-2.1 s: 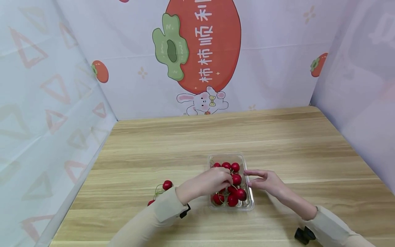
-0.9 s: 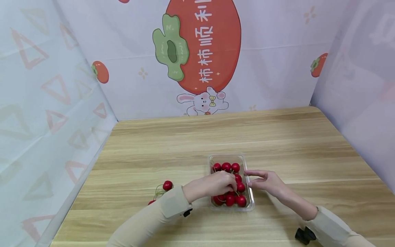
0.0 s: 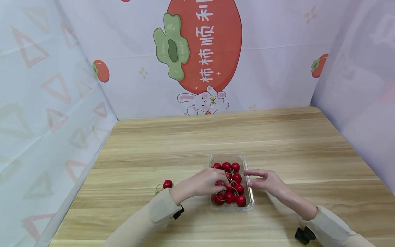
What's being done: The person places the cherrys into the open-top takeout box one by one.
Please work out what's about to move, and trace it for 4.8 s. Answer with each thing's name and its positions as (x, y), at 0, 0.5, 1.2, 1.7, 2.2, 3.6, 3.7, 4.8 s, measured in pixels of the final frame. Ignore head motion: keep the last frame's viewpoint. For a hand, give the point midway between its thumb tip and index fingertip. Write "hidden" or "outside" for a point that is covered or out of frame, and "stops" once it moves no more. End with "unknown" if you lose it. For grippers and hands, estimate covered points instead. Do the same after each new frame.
left hand: (227, 190) (219, 188) (202, 187) (186, 185) (172, 187) (156, 189) (156, 189) (158, 185)

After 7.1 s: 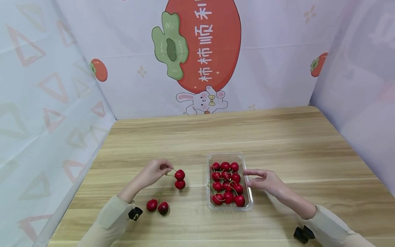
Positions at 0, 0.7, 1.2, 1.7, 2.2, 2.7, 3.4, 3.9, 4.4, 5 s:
pair of red cherries: (180, 180) (196, 173) (206, 173) (217, 179) (222, 184) stops
left hand: (171, 171) (187, 163) (198, 162) (209, 167) (213, 174) (214, 178) (213, 179) (209, 176) (198, 177) (182, 181)

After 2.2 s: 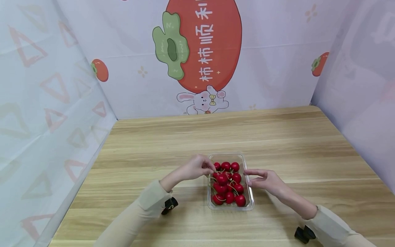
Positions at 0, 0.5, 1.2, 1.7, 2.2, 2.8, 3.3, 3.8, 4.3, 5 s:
left hand: (214, 174) (215, 178) (214, 178) (209, 176) (199, 177) (183, 181) (171, 185) (162, 189) (159, 194) (159, 195)

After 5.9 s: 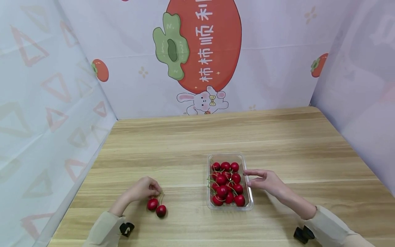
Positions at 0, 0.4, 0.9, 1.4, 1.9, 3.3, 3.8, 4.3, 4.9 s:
pair of red cherries: (157, 208) (160, 207) (166, 201) (174, 192) (185, 183) (217, 166) (222, 165) stops
left hand: (159, 195) (161, 192) (166, 188) (175, 179) (185, 169) (214, 153) (218, 152) (219, 154) (218, 156)

